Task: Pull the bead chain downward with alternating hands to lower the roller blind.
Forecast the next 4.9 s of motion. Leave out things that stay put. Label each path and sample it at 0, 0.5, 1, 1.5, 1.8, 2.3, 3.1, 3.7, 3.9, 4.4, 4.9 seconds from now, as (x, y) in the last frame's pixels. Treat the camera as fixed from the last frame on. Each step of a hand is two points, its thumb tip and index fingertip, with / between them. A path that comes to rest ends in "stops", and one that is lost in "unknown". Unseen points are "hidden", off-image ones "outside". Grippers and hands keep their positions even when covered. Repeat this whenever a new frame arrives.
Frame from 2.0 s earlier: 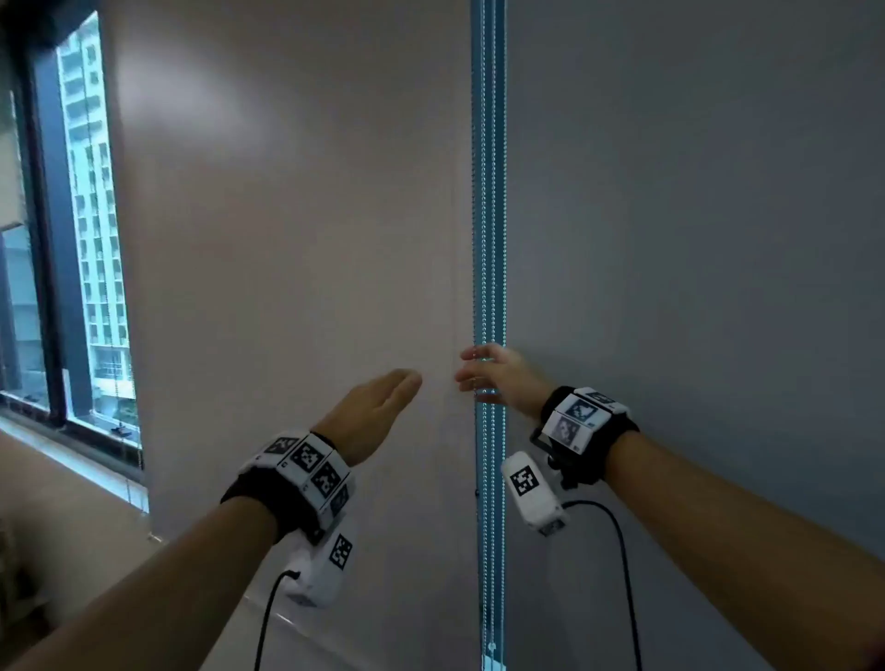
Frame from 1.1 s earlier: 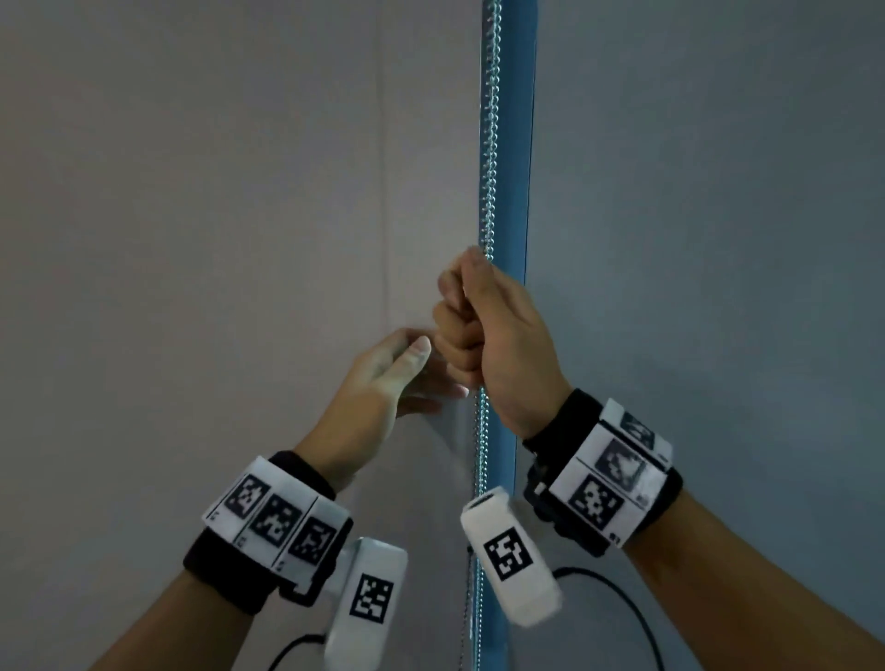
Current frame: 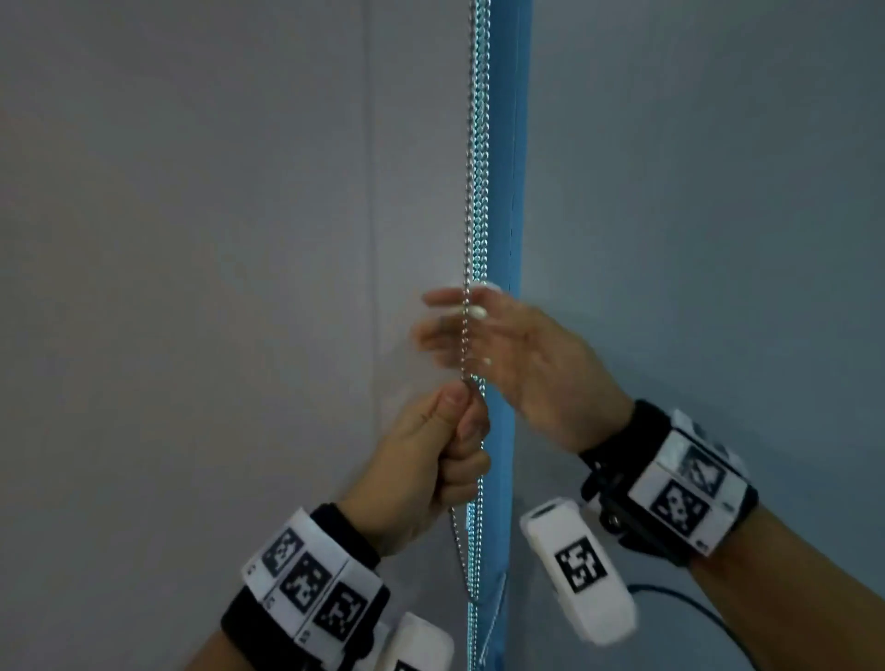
metal bead chain loop: (466, 353) (479, 312) (461, 289) (463, 285) (468, 333) (479, 303) (458, 279) (441, 48) (421, 81) outside outside
gray-brown roller blind: (228, 318) (249, 300) (185, 257) (149, 262) (171, 214) (125, 105) outside hidden hidden hidden hidden
left hand: (465, 379)/(460, 432) (421, 269)/(493, 306) (461, 242)/(460, 291) (425, 258)/(447, 281) (457, 159)/(494, 212) (493, 378)/(485, 422) (457, 100)/(442, 173) (380, 145)/(457, 207) outside outside outside/(376, 16)
right hand: (481, 310)/(433, 302) (477, 282)/(484, 343) (459, 347)/(432, 325) (445, 213)/(438, 256) (450, 403)/(452, 448) (475, 107)/(428, 150) (437, 426)/(410, 394) (426, 24)/(420, 115) (399, 127)/(421, 228) outside/(393, 8) outside

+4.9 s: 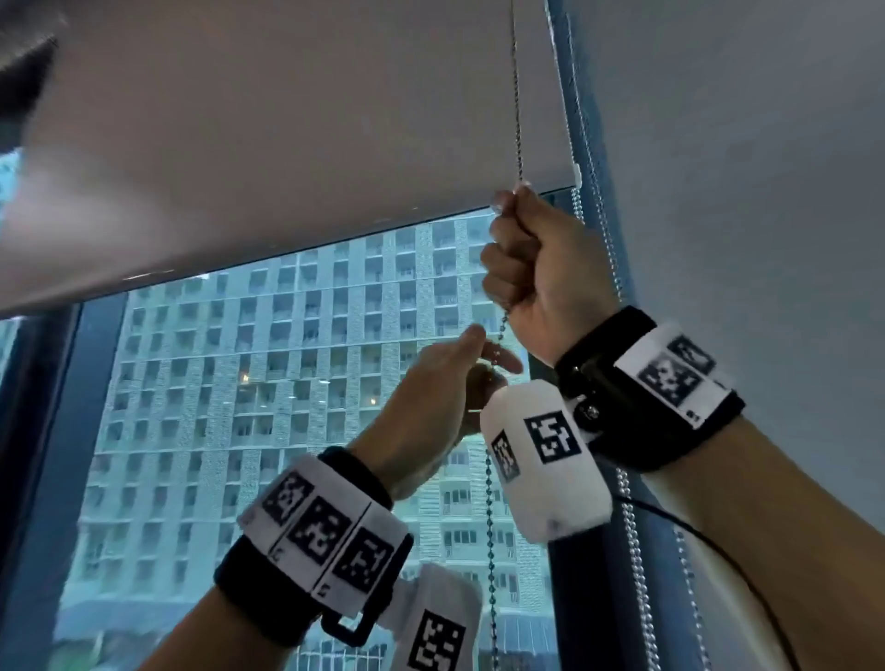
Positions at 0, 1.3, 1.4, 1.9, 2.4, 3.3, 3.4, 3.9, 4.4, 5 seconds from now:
metal bead chain loop: (503, 318) (514, 308) (516, 303) (468, 297) (511, 203) (533, 192) (513, 210) (520, 127) (533, 154) (468, 87)
gray-brown roller blind: (290, 131) (289, 20) (282, 16) outside outside outside outside outside outside outside
left hand: (478, 320)/(517, 375) (520, 325)/(534, 367) (515, 330)/(543, 368) (469, 177)/(505, 194) (506, 221)/(526, 240) (508, 40)/(537, 93) (520, 97)/(554, 95) (505, 177)/(564, 189) (445, 149)/(498, 173) (473, 95)/(473, 145)
right hand: (511, 190)/(497, 209) (513, 179)/(473, 190) (509, 210)/(496, 220) (450, 342)/(445, 386) (533, 158)/(476, 167) (527, 270)/(505, 319) (515, 281)/(484, 331) outside (502, 181)/(495, 241) (519, 295)/(430, 310)

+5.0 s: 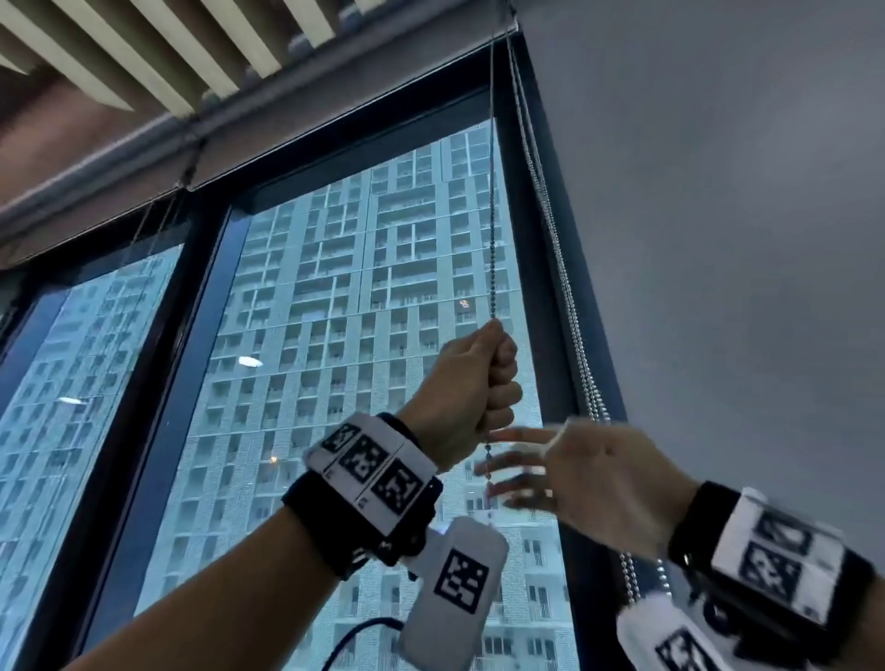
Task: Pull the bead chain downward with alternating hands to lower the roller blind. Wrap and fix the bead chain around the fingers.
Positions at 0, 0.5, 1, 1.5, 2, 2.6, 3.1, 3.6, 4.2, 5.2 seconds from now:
metal bead chain loop: (494, 321) (509, 336) (514, 360) (504, 466) outside outside outside outside outside outside
gray-brown roller blind: (348, 90) (339, 98) (344, 108) hidden hidden hidden hidden hidden hidden hidden
left hand: (496, 319)/(499, 359) (513, 337)/(513, 381) (521, 365)/(526, 411) (509, 478)/(539, 509) outside outside outside outside outside outside
right hand: (532, 450)/(473, 451) (509, 311)/(484, 309) (512, 337)/(490, 339) (542, 427)/(520, 460) outside outside outside outside outside outside

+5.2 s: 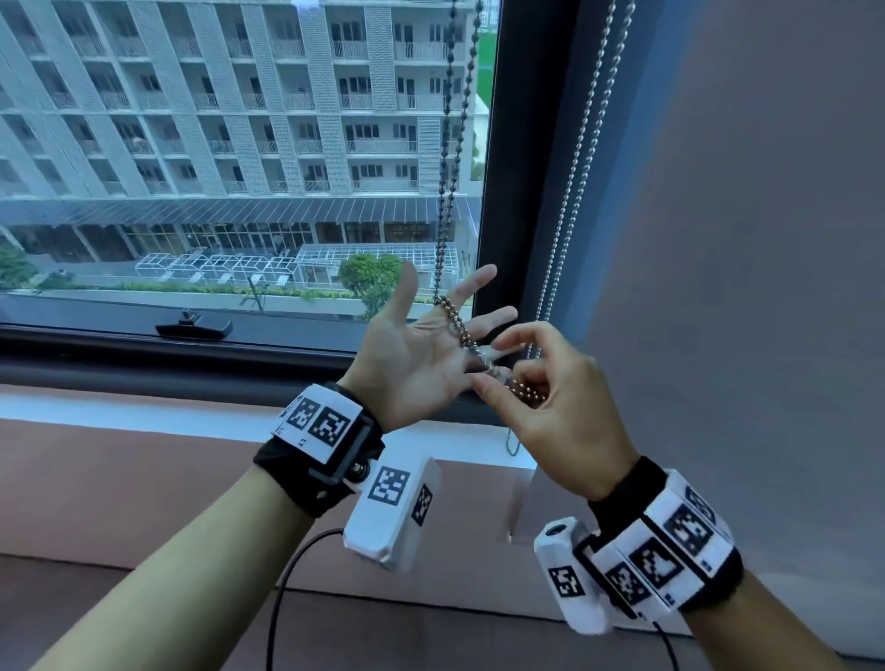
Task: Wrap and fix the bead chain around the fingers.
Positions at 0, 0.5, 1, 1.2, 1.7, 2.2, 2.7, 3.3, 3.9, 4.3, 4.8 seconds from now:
metal bead chain loop: (440, 277) (450, 277) (461, 278) (463, 271) (466, 275) (467, 276) (450, 274) stops
left hand: (421, 261)/(500, 278) (428, 252)/(506, 270) (445, 247)/(519, 304) (456, 249)/(533, 324) (467, 249)/(540, 323) (460, 247)/(517, 302) (439, 243)/(491, 286) (446, 249)/(503, 301) (445, 256)/(523, 316) (440, 256)/(507, 308) (449, 254)/(514, 307)
right hand: (476, 377)/(495, 360) (494, 353)/(492, 363) (486, 340)/(469, 331) (488, 338)/(474, 330) (475, 329)/(506, 338) (490, 342)/(487, 362) (520, 354)/(543, 380) (505, 345)/(464, 336) (486, 319)/(489, 354) (471, 332)/(488, 371) (468, 328)/(481, 360)

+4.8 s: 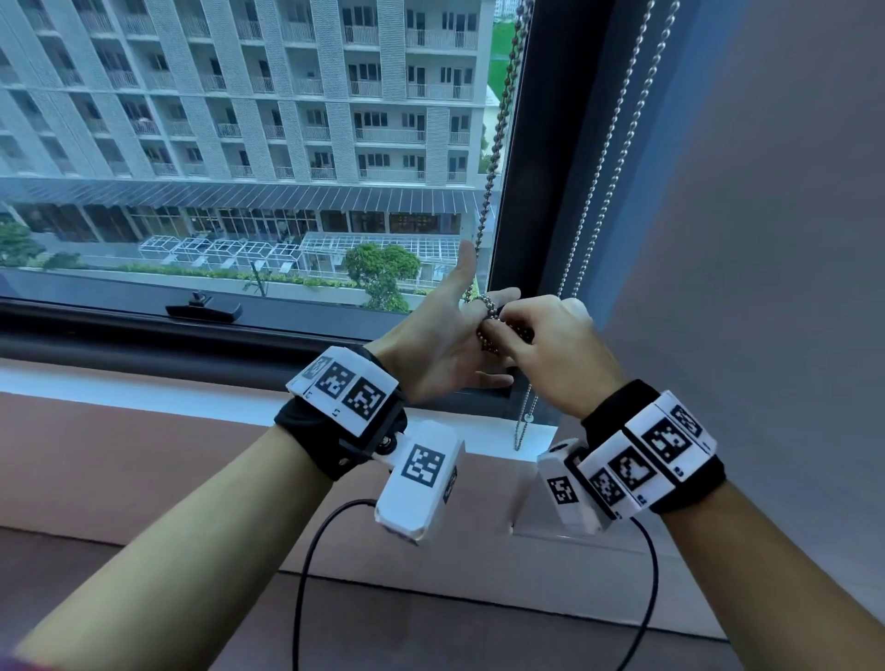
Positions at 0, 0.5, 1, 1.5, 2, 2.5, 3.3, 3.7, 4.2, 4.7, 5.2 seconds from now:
metal bead chain loop: (474, 270) (496, 263) (486, 270) (470, 272) (451, 281) (456, 281) (450, 284) (462, 283) (462, 284) (461, 286) (450, 288)
left hand: (474, 241)/(534, 299) (498, 252)/(563, 318) (488, 252)/(534, 291) (464, 247)/(507, 282) (497, 333)/(502, 307) (485, 331)/(500, 323) (482, 339)/(501, 338) (502, 346)/(516, 356) (481, 330)/(527, 327) (481, 329)/(522, 346) (487, 330)/(514, 340)
right hand: (488, 318)/(500, 352) (508, 318)/(509, 328) (495, 320)/(499, 338) (538, 294)/(530, 300) (562, 276)/(553, 282) (567, 279)/(558, 281) (567, 313)/(540, 303) (484, 362)/(487, 353) (501, 351)/(509, 365) (486, 357)/(490, 350) (505, 351)/(514, 381)

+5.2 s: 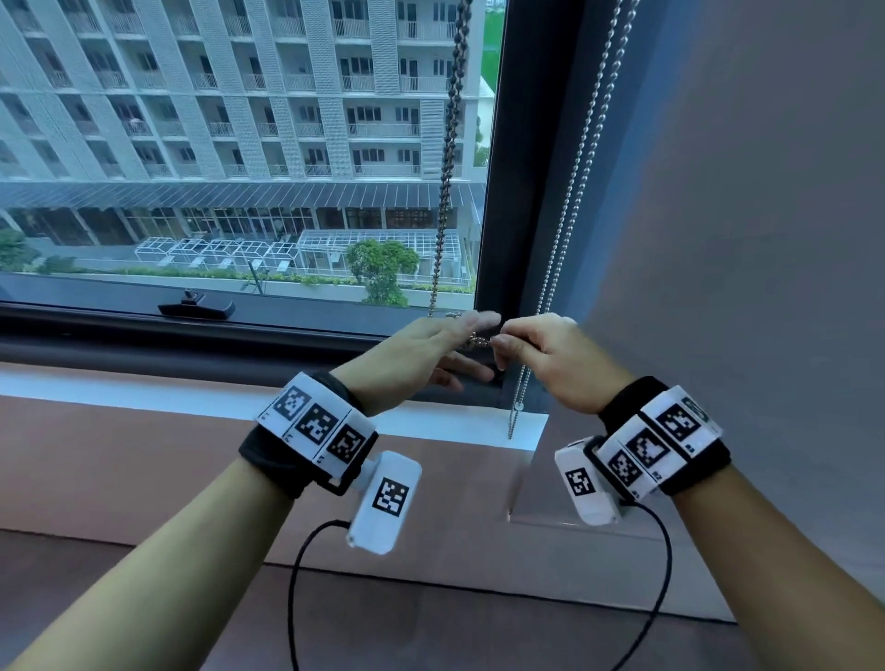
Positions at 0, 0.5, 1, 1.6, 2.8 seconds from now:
metal bead chain loop: (436, 277) (443, 275) (468, 278) (455, 277) (500, 266)
left hand: (473, 317)/(501, 327) (442, 305)/(486, 351) (452, 318)/(455, 331) (440, 318)/(444, 329) (430, 357)/(454, 354)
right hand: (493, 338)/(502, 368) (513, 341)/(502, 354) (494, 371)/(509, 390) (471, 363)/(476, 403) (470, 392)/(467, 417)

